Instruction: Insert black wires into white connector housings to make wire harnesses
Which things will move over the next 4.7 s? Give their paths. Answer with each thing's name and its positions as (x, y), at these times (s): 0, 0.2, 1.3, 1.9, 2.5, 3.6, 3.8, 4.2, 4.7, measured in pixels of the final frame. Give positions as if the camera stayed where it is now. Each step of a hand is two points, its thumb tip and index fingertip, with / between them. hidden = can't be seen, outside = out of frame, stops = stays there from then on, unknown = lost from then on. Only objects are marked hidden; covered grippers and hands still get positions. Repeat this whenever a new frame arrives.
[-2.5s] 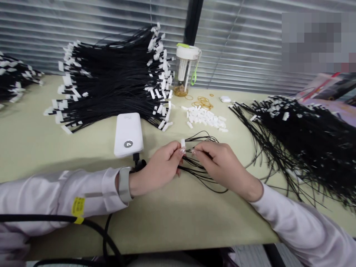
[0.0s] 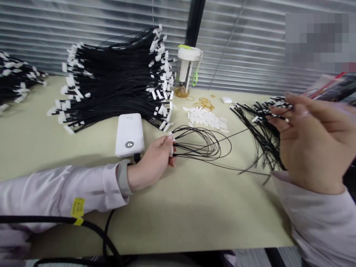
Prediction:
black wire harness with white connectors: (205, 145) (208, 150) (204, 172) (199, 140) (198, 141) (202, 170) stops
left hand: (174, 138)/(175, 145) (176, 138)/(178, 148) (189, 149)/(184, 163) (170, 137)/(174, 144) (174, 137)/(175, 146) (187, 150)/(184, 161) stops
right hand: (291, 112)/(290, 101) (282, 118)/(291, 95) (202, 160)/(197, 160) (215, 159)/(222, 161) (321, 109)/(327, 86) (198, 153)/(200, 160) (196, 154)/(201, 164) (196, 154)/(196, 161) (194, 154)/(195, 161)

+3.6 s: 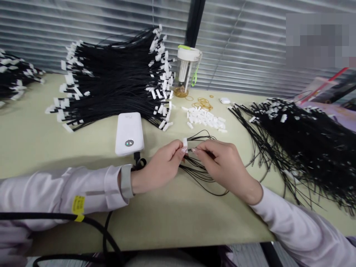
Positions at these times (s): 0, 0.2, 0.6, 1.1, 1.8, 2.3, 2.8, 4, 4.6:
black wire harness with white connectors: (201, 168) (201, 167) (202, 168) (200, 168) (228, 153) (139, 102) (109, 18) hidden hidden
left hand: (186, 148)/(184, 159) (186, 148)/(183, 159) (186, 148)/(183, 160) (188, 150)/(184, 161) (157, 149)/(163, 152) (40, 111)/(59, 110) (55, 35)/(59, 20) (180, 205)/(193, 195) (188, 182)/(196, 169)
right hand: (197, 151)/(199, 158) (195, 153)/(200, 162) (195, 153)/(195, 160) (193, 153)/(194, 160) (341, 91)/(326, 115) (206, 92)/(206, 89) (161, 16)/(165, 17) (237, 117)/(237, 117) unknown

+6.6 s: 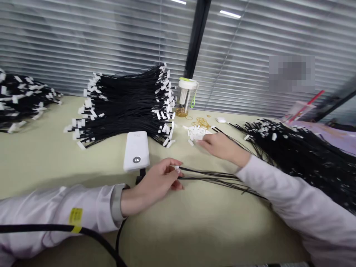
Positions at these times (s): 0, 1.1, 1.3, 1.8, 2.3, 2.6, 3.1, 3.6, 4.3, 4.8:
black wire bundle with white connector: (222, 179) (232, 184) (232, 185) (226, 195) (219, 199) (219, 195) (219, 191) (213, 188) stops
small white connector housing: hidden (182, 171) (183, 172) (182, 170) (184, 172) (182, 169) (180, 166) (176, 163) stops
left hand: (180, 171)/(183, 168) (185, 177)/(182, 177) (186, 180)/(181, 182) (185, 176)/(181, 184) (187, 179)/(178, 189) (185, 173)/(179, 184) (184, 169)/(178, 180) (180, 166)/(177, 175) stops
right hand: (200, 143)/(207, 148) (183, 170)/(185, 170) (183, 171)/(184, 170) (188, 182)/(193, 193) (189, 184)/(194, 194) (207, 158)/(204, 161) (231, 136)/(230, 130) (198, 160)/(197, 165) stops

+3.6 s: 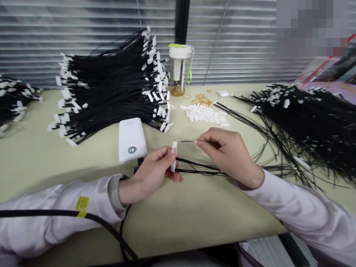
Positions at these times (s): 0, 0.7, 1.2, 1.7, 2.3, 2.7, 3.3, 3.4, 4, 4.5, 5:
black wire bundle with white connector: (218, 170) (218, 169) (218, 171) (218, 180) (218, 170) (216, 170) (225, 171) (223, 171) (215, 174) (214, 177) (216, 158)
small white connector housing: (174, 148) (173, 147) (175, 148) (180, 154) (177, 149) (178, 150) (178, 151) (178, 150) (179, 151) (181, 155) (170, 145)
left hand: (179, 151)/(176, 161) (179, 150)/(175, 161) (179, 152)/(177, 162) (185, 160)/(180, 171) (183, 153)/(178, 165) (185, 156)/(179, 166) (184, 156)/(179, 167) (184, 155)/(179, 167) (184, 156)/(179, 168) (187, 162)/(181, 172) (178, 150)/(175, 160)
right hand: (198, 142)/(198, 147) (200, 145)/(197, 147) (199, 145)/(196, 147) (191, 149)/(188, 149) (190, 161)/(192, 167) (194, 161)/(196, 165) (250, 101)/(249, 89) (223, 122)/(221, 117) (193, 148)/(194, 155) (190, 151)/(192, 157) (222, 141)/(235, 150)

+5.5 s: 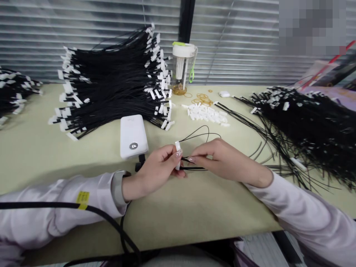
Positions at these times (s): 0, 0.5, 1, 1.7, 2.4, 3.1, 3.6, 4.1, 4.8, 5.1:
black wire bundle with white connector: (211, 161) (213, 161) (222, 163) (212, 171) (210, 177) (211, 179) (209, 169) (207, 165) (207, 165) (212, 163)
left hand: (185, 151)/(180, 162) (184, 151)/(180, 162) (184, 151)/(181, 163) (186, 154)/(182, 165) (187, 159)/(180, 170) (186, 157)/(179, 168) (184, 152)/(180, 163) stops
right hand: (192, 159)/(194, 168) (197, 157)/(196, 162) (303, 82)/(304, 72) (197, 148)/(192, 152) (197, 154)/(192, 152) (192, 154)/(192, 154) (199, 155)/(201, 160) (194, 162)/(202, 172) (196, 161)/(200, 165) (240, 120)/(233, 118)

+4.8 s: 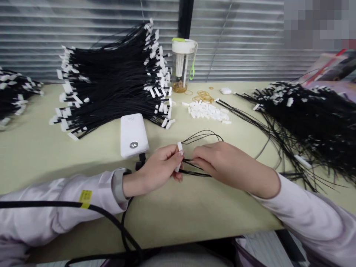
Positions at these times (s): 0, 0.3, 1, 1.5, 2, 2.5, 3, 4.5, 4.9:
black wire bundle with white connector: (209, 164) (214, 161) (213, 167) (212, 167) (213, 174) (207, 151) (206, 152) (211, 163) (212, 164)
small white connector housing: (180, 147) (179, 146) (180, 147) (180, 148) (182, 150) (173, 141) (174, 141) (178, 144) (177, 144)
left hand: (186, 151)/(180, 164) (184, 150)/(181, 161) (186, 152)/(181, 163) (186, 154)/(181, 164) (188, 156)/(182, 166) (180, 145)/(178, 154) (181, 146)/(179, 155) (180, 147)/(181, 158) (181, 148)/(180, 157)
right hand: (197, 159)/(201, 164) (242, 117)/(235, 115) (201, 146)/(205, 153) (203, 145)/(205, 153) (198, 145)/(196, 146) (206, 159)/(206, 162) (207, 150)/(211, 154) (211, 144)/(207, 147) (209, 144)/(205, 148)

